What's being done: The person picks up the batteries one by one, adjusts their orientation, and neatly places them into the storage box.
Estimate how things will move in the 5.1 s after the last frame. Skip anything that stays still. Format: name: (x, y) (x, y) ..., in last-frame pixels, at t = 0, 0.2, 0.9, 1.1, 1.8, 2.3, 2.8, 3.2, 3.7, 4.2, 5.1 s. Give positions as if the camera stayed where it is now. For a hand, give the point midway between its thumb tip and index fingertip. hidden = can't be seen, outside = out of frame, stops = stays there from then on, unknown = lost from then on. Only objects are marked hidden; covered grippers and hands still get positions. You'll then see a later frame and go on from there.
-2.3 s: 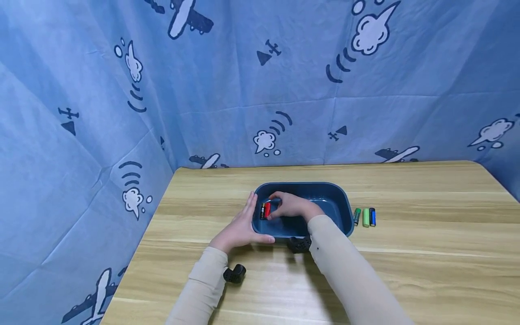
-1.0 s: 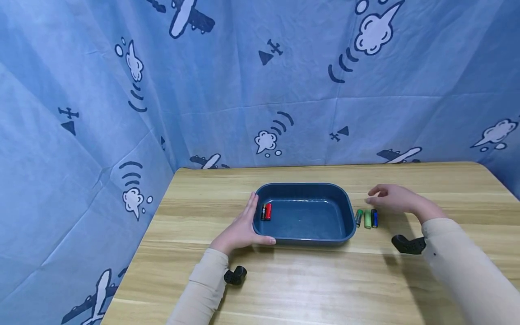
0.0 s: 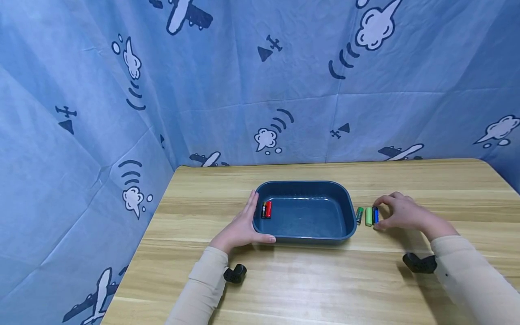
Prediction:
blue and black battery: (375, 216) (375, 216) (376, 216) (376, 216) (376, 209) (367, 201) (352, 189) (337, 181) (323, 176) (307, 176) (286, 185)
right hand: (382, 217) (381, 217) (382, 218) (382, 218) (381, 211) (373, 202) (359, 190) (344, 182) (330, 177) (313, 177) (293, 187)

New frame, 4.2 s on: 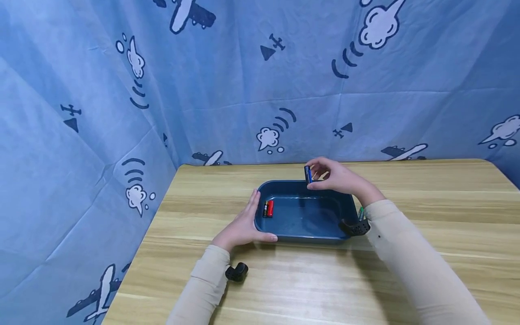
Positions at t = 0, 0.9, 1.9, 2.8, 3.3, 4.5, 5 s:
blue and black battery: (309, 175) (288, 185) (279, 202) (279, 207) stops
right hand: (315, 176) (296, 187) (286, 201) (287, 207) (286, 209) (284, 207) (305, 185)

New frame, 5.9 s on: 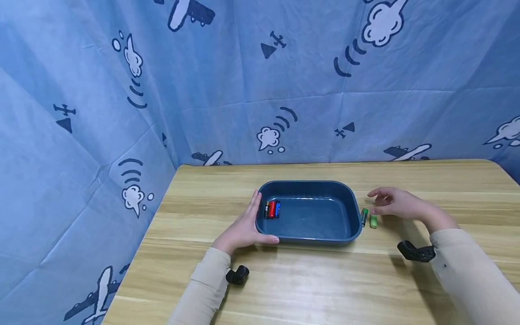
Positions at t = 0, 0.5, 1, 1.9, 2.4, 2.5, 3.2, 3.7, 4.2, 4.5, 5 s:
light green battery: (373, 218) (373, 218) (373, 218) (373, 217) (377, 208) (378, 205) (370, 195) (364, 191) (360, 185) (355, 184) (346, 182)
right hand: (377, 204) (379, 217) (378, 220) (379, 219) (382, 211) (382, 209) (375, 199) (369, 195) (366, 190) (361, 187) (351, 185)

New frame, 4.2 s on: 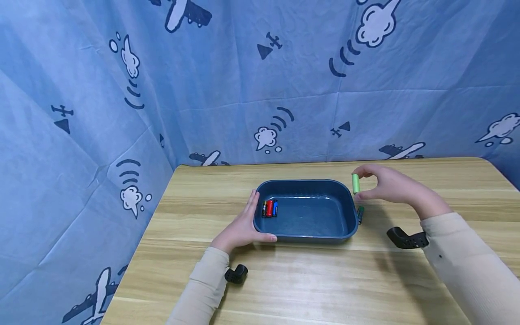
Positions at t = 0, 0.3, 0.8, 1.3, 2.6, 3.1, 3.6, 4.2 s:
light green battery: (356, 183) (351, 182) (342, 180) (330, 179) (313, 181) (306, 181) (301, 184) (296, 185)
right hand: (362, 188) (357, 185) (347, 184) (336, 182) (321, 184) (313, 184) (309, 186) (304, 187)

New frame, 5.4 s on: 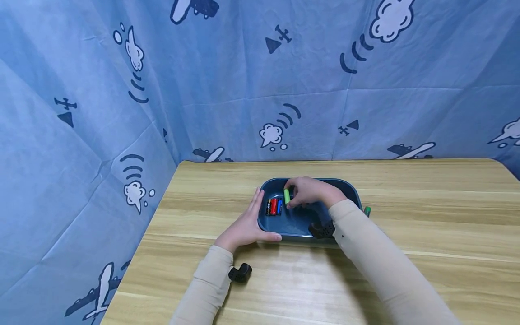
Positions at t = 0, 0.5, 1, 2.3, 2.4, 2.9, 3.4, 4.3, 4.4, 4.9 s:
right hand: (295, 199) (294, 203) (292, 206) (291, 208) (292, 207) (296, 197) (358, 184) (374, 217) stops

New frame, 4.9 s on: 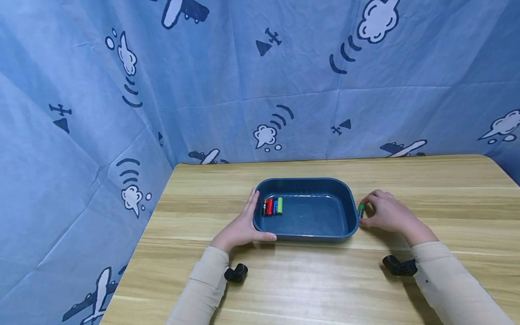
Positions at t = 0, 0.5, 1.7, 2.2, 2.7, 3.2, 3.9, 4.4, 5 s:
dark green and black battery: (361, 211) (360, 206) (350, 184) (337, 180) (324, 178) (312, 180) (297, 185) (292, 190) (288, 193)
right hand: (368, 215) (368, 209) (357, 187) (344, 184) (332, 182) (320, 184) (305, 189) (300, 192) (297, 196)

